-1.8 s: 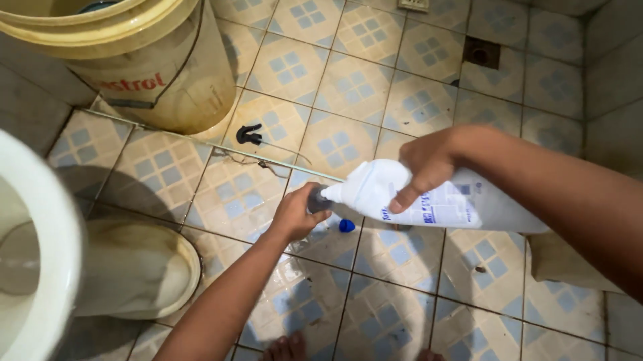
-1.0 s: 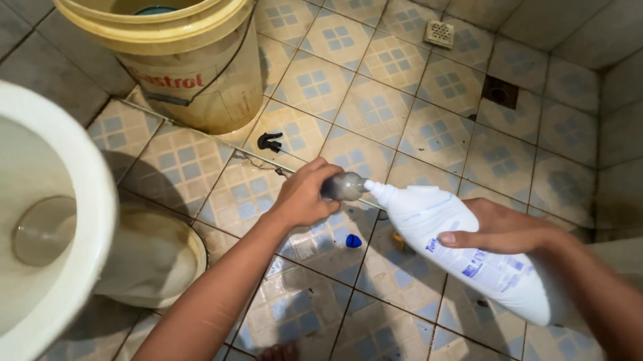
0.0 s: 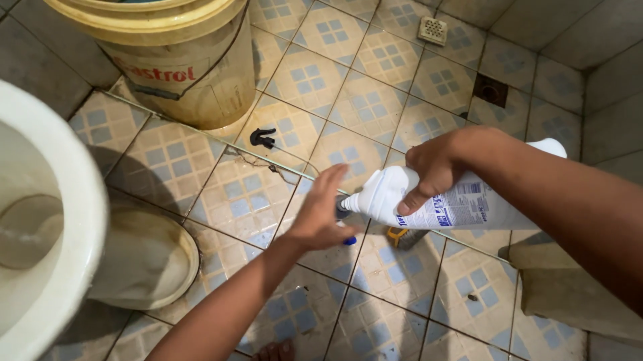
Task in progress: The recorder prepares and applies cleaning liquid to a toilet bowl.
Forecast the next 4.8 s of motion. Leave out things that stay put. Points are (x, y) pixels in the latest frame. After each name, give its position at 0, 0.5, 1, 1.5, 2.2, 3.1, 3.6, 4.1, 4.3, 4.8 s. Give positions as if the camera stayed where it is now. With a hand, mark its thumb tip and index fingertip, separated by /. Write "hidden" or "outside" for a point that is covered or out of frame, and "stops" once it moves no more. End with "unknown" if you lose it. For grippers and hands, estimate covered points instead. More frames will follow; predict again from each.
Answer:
white toilet cleaner bottle: (452, 199) (471, 198) (474, 192) (472, 182) stops
left hand: (359, 229)/(347, 165) (406, 229)/(405, 159) (402, 231)/(405, 163) (409, 233)/(410, 157) (461, 149)/(441, 172) (458, 146)/(435, 172) (457, 147)/(439, 172) (456, 146)/(440, 170) (456, 146)/(437, 173) (456, 146)/(435, 174)
right hand: (402, 217)/(423, 191) (414, 216)/(436, 186) outside/(627, 160) (438, 185)/(481, 177) (443, 179)/(476, 172) (442, 182)/(460, 176) (440, 186)/(459, 179) stops

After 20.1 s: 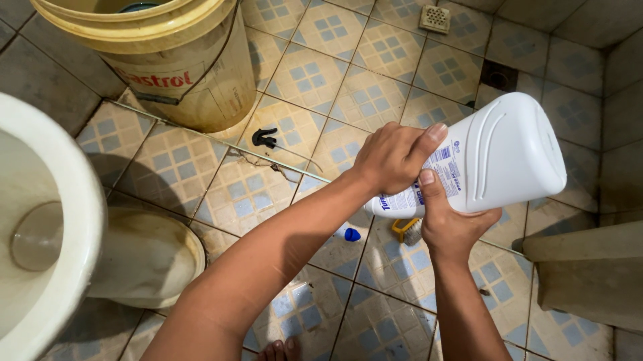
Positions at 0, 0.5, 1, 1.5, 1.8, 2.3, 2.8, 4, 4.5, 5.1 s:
white toilet cleaner bottle: (462, 163) (462, 164) (463, 164) (468, 171) (469, 169) (465, 168) (457, 178) (429, 211) (411, 214) (280, 90)
small dark spray bottle: hidden hidden hidden hidden hidden hidden (335, 209) (326, 200) (332, 196) (308, 228)
left hand: (442, 128)/(423, 163) (443, 129)/(424, 162) (444, 130)/(423, 162) (444, 136)/(423, 162) (443, 134)/(423, 162) (442, 134)/(423, 161) (332, 213)/(327, 167) (336, 212)/(328, 186) (350, 212)/(337, 184) (303, 244)/(286, 213)
right hand: (427, 171)/(448, 164) (427, 172)/(447, 166) (428, 172)/(447, 166) (433, 179)/(449, 168) (431, 178)/(446, 167) (429, 177)/(444, 165) (438, 177)/(456, 171) (458, 207)/(453, 199) (442, 215)/(430, 207) (330, 77)/(314, 61)

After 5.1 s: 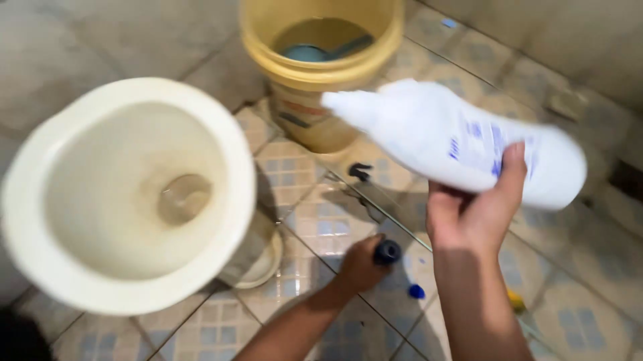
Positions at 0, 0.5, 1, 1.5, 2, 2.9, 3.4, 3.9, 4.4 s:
white toilet cleaner bottle: (462, 143) (80, 5) outside outside (147, 116) (154, 207) outside outside outside
small dark spray bottle: (384, 253) (376, 233) stops
left hand: (390, 266)/(382, 233) outside/(293, 332) outside (26, 164)/(136, 139) (65, 105)/(126, 158) (45, 194)/(107, 210) outside outside outside
right hand: (518, 149)/(499, 130) (64, 24)/outside outside outside outside/(143, 22) (176, 156)/(237, 141) (30, 279)/(110, 308) outside outside/(29, 79)

